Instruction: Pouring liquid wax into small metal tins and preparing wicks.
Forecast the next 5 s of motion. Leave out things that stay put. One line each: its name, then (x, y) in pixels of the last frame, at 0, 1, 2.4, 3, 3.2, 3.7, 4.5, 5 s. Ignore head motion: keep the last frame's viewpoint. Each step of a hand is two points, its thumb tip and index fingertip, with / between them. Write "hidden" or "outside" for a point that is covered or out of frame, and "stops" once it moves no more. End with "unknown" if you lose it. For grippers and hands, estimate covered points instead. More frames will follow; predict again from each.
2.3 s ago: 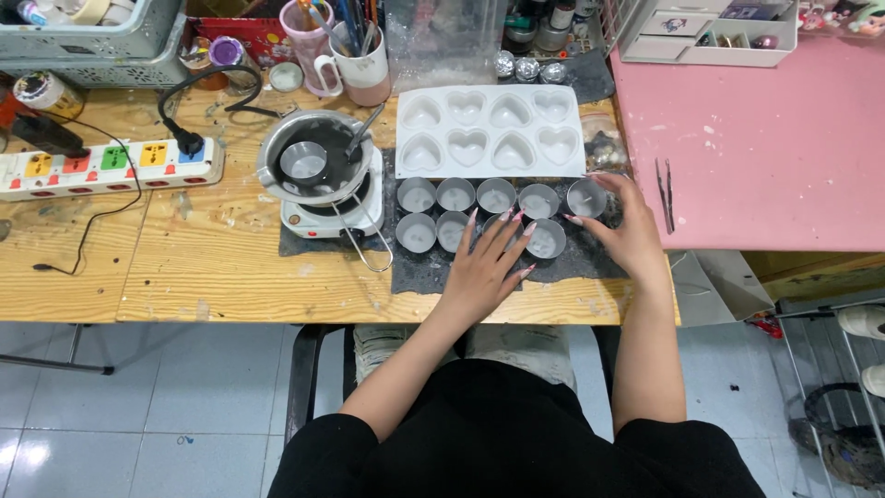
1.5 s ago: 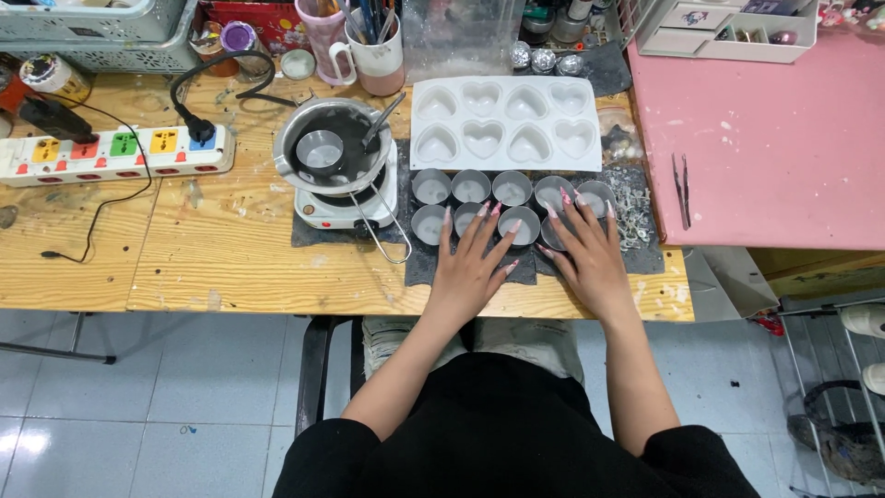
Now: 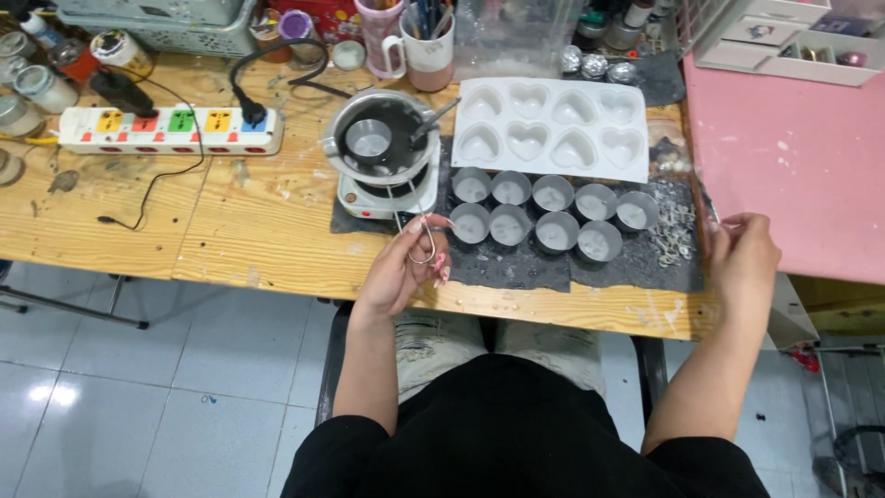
metal tweezers: (711, 210) (462, 115) (364, 137) (420, 106) (409, 100) (385, 112) (376, 112) (402, 107)
small round metal tin: (368, 138) (368, 138) (365, 125) (354, 138) (354, 138) (348, 138) (351, 127) (365, 129)
right hand: (712, 235)/(730, 234) (475, 120)/(470, 111) (370, 148)/(373, 136) (403, 114)/(409, 105) (397, 109)/(395, 98) (376, 119)/(364, 89) (375, 110)/(365, 85) (397, 110)/(387, 85)

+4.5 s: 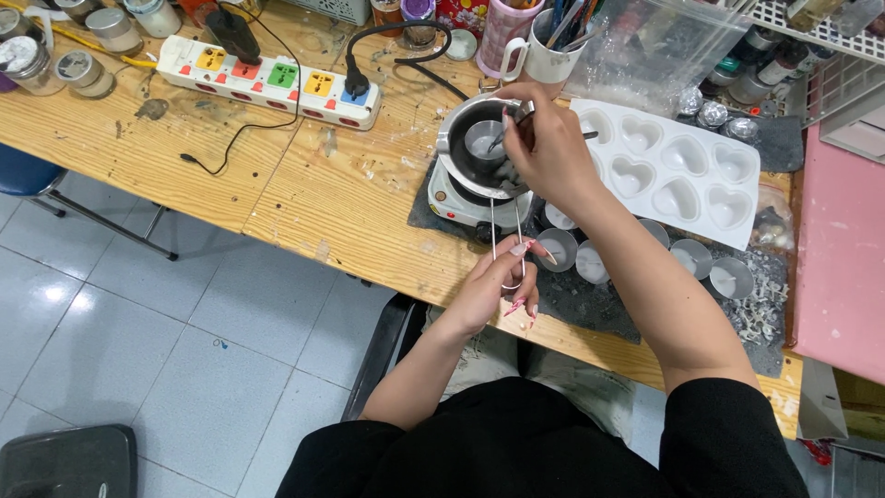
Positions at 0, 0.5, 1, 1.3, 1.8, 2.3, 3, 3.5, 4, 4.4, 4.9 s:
metal tweezers: (509, 127) (541, 131) (514, 156) (499, 171) (535, 147) (524, 154) (508, 133) (499, 128) (509, 137) (507, 153) (506, 172)
small round metal tin: (485, 140) (503, 147) (481, 148) (472, 149) (474, 149) (473, 147) (481, 145) (474, 146) (482, 152) (483, 150) (477, 161)
left hand: (519, 245)/(544, 257) (519, 241)/(546, 253) (522, 240)/(548, 252) (523, 241)/(548, 251) (508, 238)/(533, 258) (495, 235)/(522, 259) (494, 236)/(522, 260) (499, 239)/(525, 261) (500, 239)/(527, 259) stops
right hand: (506, 125)/(505, 96) (533, 131)/(533, 104) (499, 188)/(484, 169) (501, 179)/(493, 161) (521, 156)/(523, 141) (518, 159)/(518, 144) (505, 135)/(514, 122) (498, 132)/(502, 108) (515, 142)/(513, 118) (505, 188)/(491, 168) (501, 178)/(503, 159)

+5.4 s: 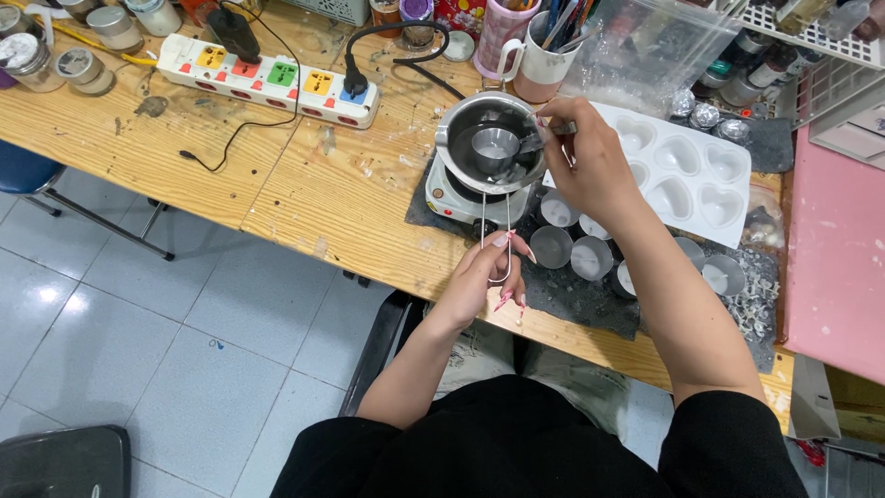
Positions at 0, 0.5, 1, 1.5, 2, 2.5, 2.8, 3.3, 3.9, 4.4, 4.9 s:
metal tweezers: (550, 131) (567, 133) (657, 179) (657, 203) stops
metal spoon: (569, 139) (569, 139) (569, 139) (569, 139) (559, 125) (554, 145) (547, 142) (560, 132) (536, 171) (551, 156) (551, 142)
small round metal tin: (495, 147) (480, 144) (480, 144) (480, 144) (480, 144) (477, 151) (476, 138) (477, 156) (479, 149) (481, 160) (484, 158)
left hand: (500, 236)/(525, 254) (494, 235)/(519, 256) (487, 230)/(513, 258) (492, 223)/(513, 252) (486, 212)/(506, 237) (480, 214)/(496, 239) stops
right hand: (541, 134)/(547, 113) (561, 135)/(571, 117) (656, 183)/(659, 172) (603, 161)/(607, 135) (571, 129)/(565, 124) (583, 123)/(563, 137) (608, 112)/(585, 128) (624, 115)/(606, 120) (539, 159)/(533, 153) (589, 122)/(567, 133) (593, 128)/(576, 129)

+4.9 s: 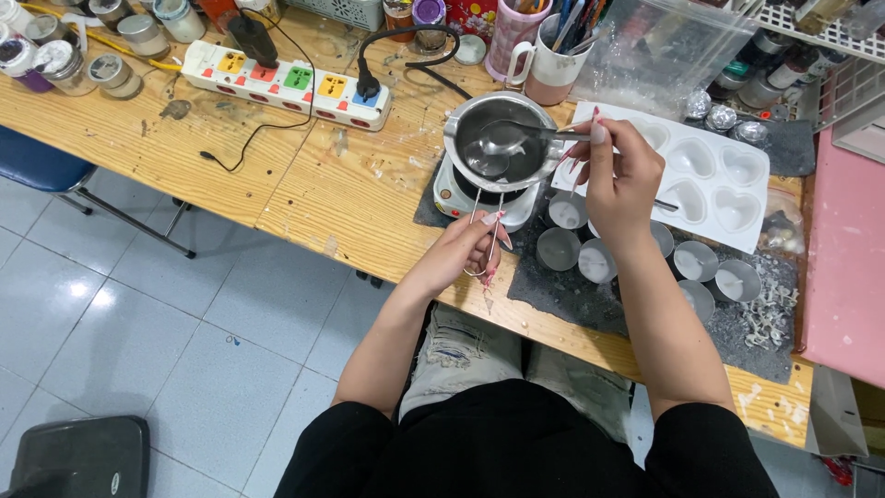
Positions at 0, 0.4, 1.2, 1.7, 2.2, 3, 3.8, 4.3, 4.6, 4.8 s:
metal spoon: (536, 133) (511, 156) (525, 140) (527, 148) (528, 162) (546, 146) (551, 123) (530, 155) (541, 150) (547, 145)
right hand: (597, 128)/(581, 128) (540, 179)/(538, 170) (560, 145)/(551, 138) (553, 157)/(550, 146) (542, 158)/(540, 150) (567, 140)/(555, 139) (608, 121)/(592, 121) (549, 157)/(545, 147) (578, 127)/(562, 132) (590, 120)/(568, 132)

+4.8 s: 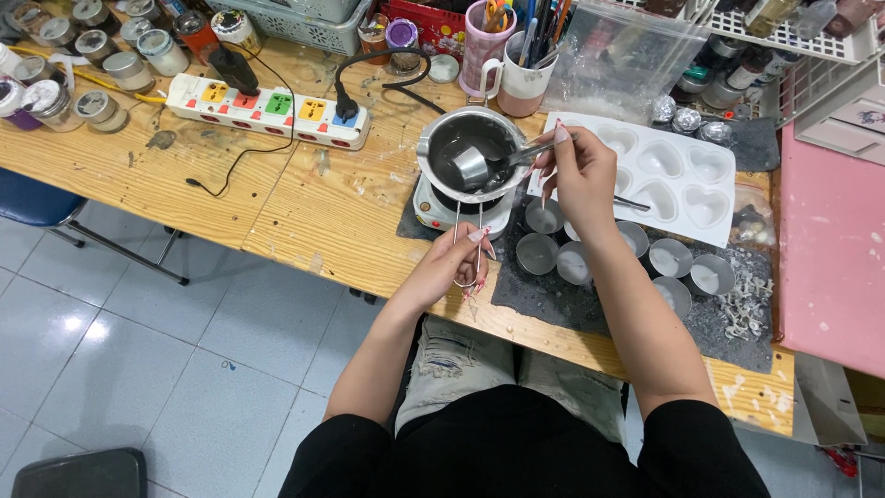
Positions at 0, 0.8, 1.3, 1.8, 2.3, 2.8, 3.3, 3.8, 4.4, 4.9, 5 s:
metal spoon: (520, 155) (518, 152) (505, 157) (517, 155) (530, 149) (523, 148) (508, 157) (506, 166) (511, 159) (498, 171) (498, 171)
right hand: (559, 130)/(540, 142) (550, 137)/(538, 140) (535, 156)/(529, 149) (547, 139)/(535, 144) (565, 128)/(547, 138) (562, 132)/(545, 138) (537, 152)/(531, 150) (538, 149)/(526, 155) (560, 141)/(542, 147) (524, 168)/(515, 165) (528, 165)/(521, 161)

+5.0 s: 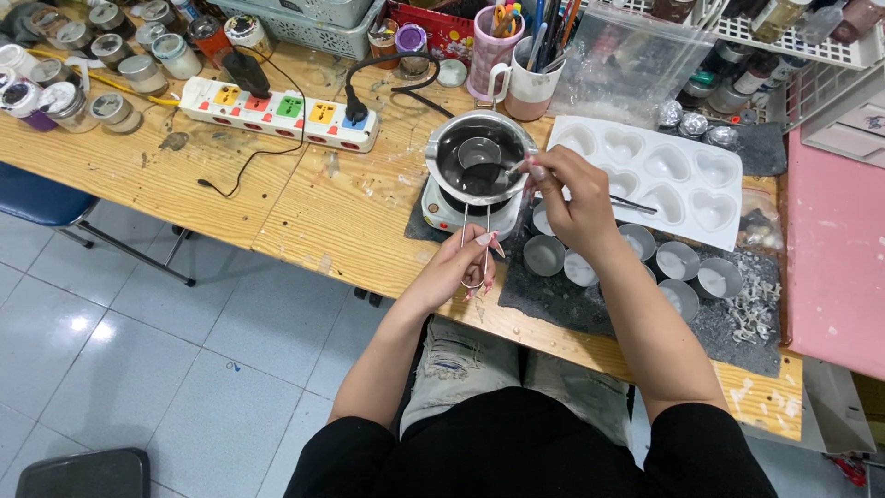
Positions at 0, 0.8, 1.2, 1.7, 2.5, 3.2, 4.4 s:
metal spoon: (503, 173) (529, 153) (519, 154) (526, 156) (512, 159) (522, 160) (513, 148)
small round metal tin: (478, 154) (484, 163) (474, 171) (477, 165) (474, 173) stops
right hand: (534, 167)/(526, 163) (546, 148)/(538, 148) (557, 143)/(545, 146) (547, 148)/(538, 150) (544, 153)/(539, 151) (573, 132)/(552, 144) (542, 154)/(536, 145)

